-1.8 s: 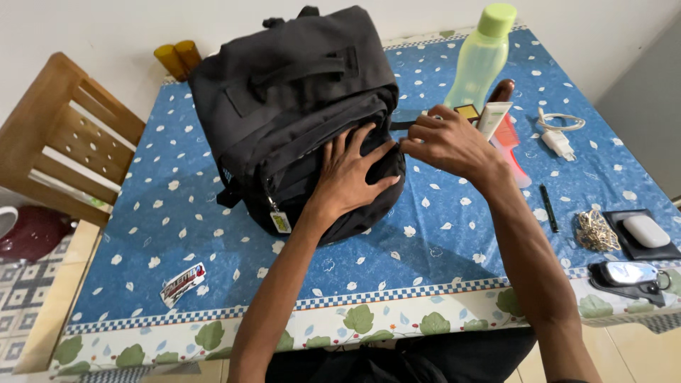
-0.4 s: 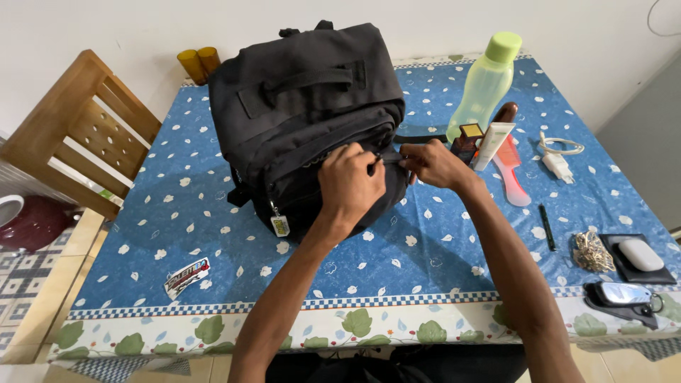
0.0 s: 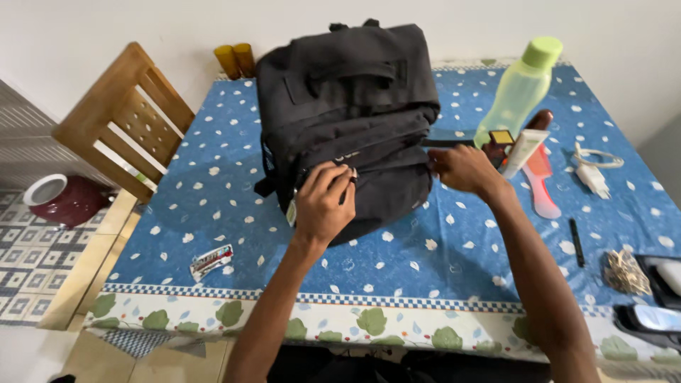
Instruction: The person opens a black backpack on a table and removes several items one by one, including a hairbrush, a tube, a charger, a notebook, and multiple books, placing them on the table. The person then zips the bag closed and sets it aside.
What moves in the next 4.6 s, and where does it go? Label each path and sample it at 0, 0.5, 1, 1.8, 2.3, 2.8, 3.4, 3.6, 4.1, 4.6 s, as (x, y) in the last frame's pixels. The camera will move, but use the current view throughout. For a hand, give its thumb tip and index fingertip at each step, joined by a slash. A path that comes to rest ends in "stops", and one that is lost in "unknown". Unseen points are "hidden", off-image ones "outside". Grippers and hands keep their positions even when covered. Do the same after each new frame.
black backpack: (346, 130) (341, 132) (335, 127) (324, 125) (319, 128) (334, 136) (347, 142) (346, 134) (320, 124) (256, 116)
left hand: (349, 179)/(348, 171) (346, 183)/(343, 180) (298, 200)/(295, 204) (261, 186)/(249, 177) (255, 131)/(219, 101) (251, 115)/(235, 87) (274, 106)/(275, 102) (263, 101)/(269, 105) (233, 110)/(235, 124) (334, 158)/(328, 171)
right hand: (431, 167)/(434, 165) (365, 185)/(358, 176) (376, 164)/(374, 164) (362, 177)/(361, 169) (399, 176)/(431, 198) (384, 203)/(433, 230) (384, 184)/(387, 207) (400, 173)/(395, 182) (372, 54)/(370, 66) unknown

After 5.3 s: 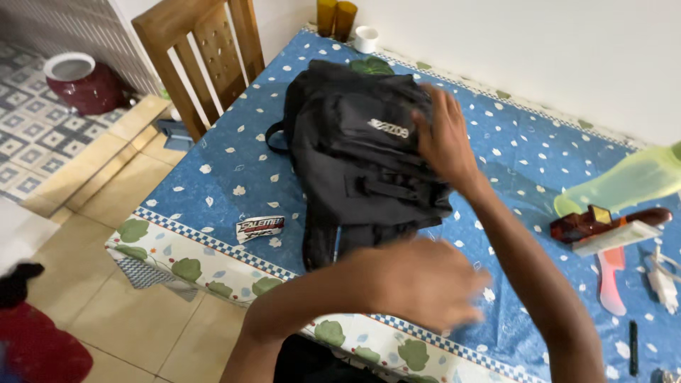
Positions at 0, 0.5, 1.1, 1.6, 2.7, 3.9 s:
black backpack: (362, 154) (352, 172) (370, 165) (374, 170) stops
left hand: (457, 309)/(449, 284) (363, 194)/(359, 144) (347, 177)/(339, 154) (447, 174)/(458, 141) (422, 217)/(426, 197) (412, 210)/(440, 181)
right hand: (420, 115)/(424, 93) (399, 238)/(392, 217) (451, 224)/(444, 219) (452, 205)/(451, 190) (471, 208)/(456, 201) (451, 201)/(456, 190)

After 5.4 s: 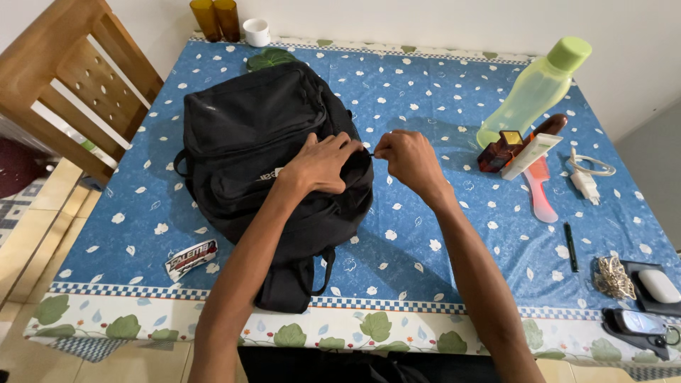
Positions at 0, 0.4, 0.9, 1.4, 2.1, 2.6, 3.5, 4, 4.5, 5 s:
black backpack: (277, 165) (278, 166) (274, 162) (275, 165) (259, 170) (253, 173) (265, 182) (264, 186) (250, 194) (207, 201)
left hand: (326, 184)/(354, 149) (341, 161)/(343, 146) (341, 127)/(331, 122) (346, 163)/(325, 157) (334, 159)/(319, 165) (316, 118)/(306, 126) (280, 197)/(287, 158) (281, 168)/(302, 147) (171, 100)/(179, 105) (184, 89)/(162, 94)
right hand: (382, 152)/(378, 151) (372, 180)/(376, 179) (360, 184)/(364, 184) (371, 172)/(366, 170) (340, 202)/(338, 199) (287, 241)/(286, 234) (282, 257)/(273, 245) (239, 264)/(230, 250) (194, 260)/(206, 247) (268, 198)/(270, 186)

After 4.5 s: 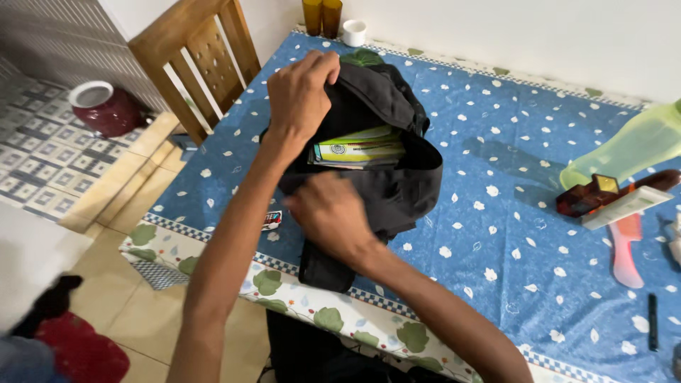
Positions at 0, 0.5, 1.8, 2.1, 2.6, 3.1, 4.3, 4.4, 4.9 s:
black backpack: (356, 165) (326, 159) (338, 153) (346, 159) (370, 158) (371, 151) (357, 136) (359, 138) (361, 133)
lime green binder: (360, 135) (360, 135) (373, 152) (397, 137) (536, 132) (504, 148) (478, 121) stops
left hand: (322, 67)/(330, 72) (341, 59)/(326, 59) (350, 49)/(343, 55) (372, 72)/(359, 75) (374, 60)/(360, 62) (382, 93)/(388, 87) (366, 103)/(395, 92) (371, 99)/(394, 97) (372, 91)/(390, 91)
right hand: (293, 206)/(304, 199) (360, 176)/(363, 166) (421, 172)/(408, 164) (466, 148)/(444, 148) (651, 191)/(622, 167) (538, 180)/(525, 173) (397, 164)/(384, 146) (385, 154)/(379, 127) (397, 131)/(397, 120)

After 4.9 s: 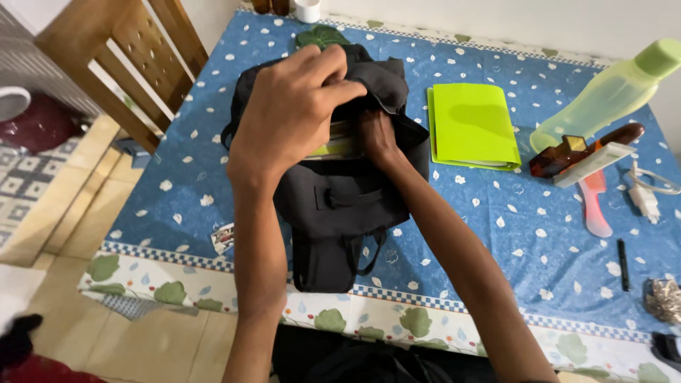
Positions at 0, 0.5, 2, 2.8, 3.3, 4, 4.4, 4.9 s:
black backpack: (332, 149) (356, 147) (348, 164) (319, 161) (342, 151) (345, 154) (339, 160) (372, 150)
white and yellow book with emblem: (335, 147) (335, 147) (335, 147) (321, 148) (329, 144) (349, 149) (399, 160) (581, 103)
left hand: (334, 96)/(356, 92) (339, 91)/(358, 84) (321, 70)/(335, 60) (318, 74)/(330, 70) (327, 82)/(337, 80) (319, 70)/(332, 61) (319, 64)/(332, 59) (319, 57)/(333, 45)
right hand: (359, 116)/(355, 104) (347, 102)/(347, 101) (504, 137)/(541, 114) (366, 135)/(376, 124) (358, 136)/(377, 122) (390, 124)/(392, 113) (470, 122)/(465, 120) outside

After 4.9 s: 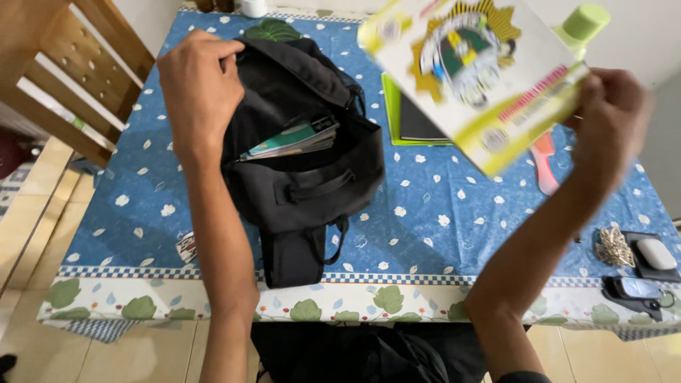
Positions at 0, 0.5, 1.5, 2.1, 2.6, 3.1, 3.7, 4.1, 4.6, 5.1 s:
black backpack: (298, 138) (301, 141) (267, 134) (288, 131) (297, 141) (322, 131) (311, 131) (284, 138) (270, 146) (269, 139)
white and yellow book with emblem: (473, 69) (430, 88) (463, 105) stops
teal textbook: (289, 138) (289, 138) (263, 139) (281, 131) (393, 128) (451, 34) (421, 88) stops
left hand: (227, 55)/(237, 43) (232, 62)/(244, 43) (246, 83)/(262, 72) (234, 66)/(247, 42) (240, 60)/(254, 35) (262, 67)/(275, 42) (266, 60)/(276, 46) (262, 60)/(268, 52) (251, 63)/(259, 50) (247, 57)/(251, 46)
right hand: (584, 80)/(576, 78) (475, 102)/(481, 102) (299, 130)/(318, 122) (326, 102)/(333, 102) (500, 83)/(480, 59) (491, 82)/(500, 62) (471, 82)/(507, 66) (328, 134)/(324, 115) (321, 112)/(323, 105) (315, 112)/(306, 111)

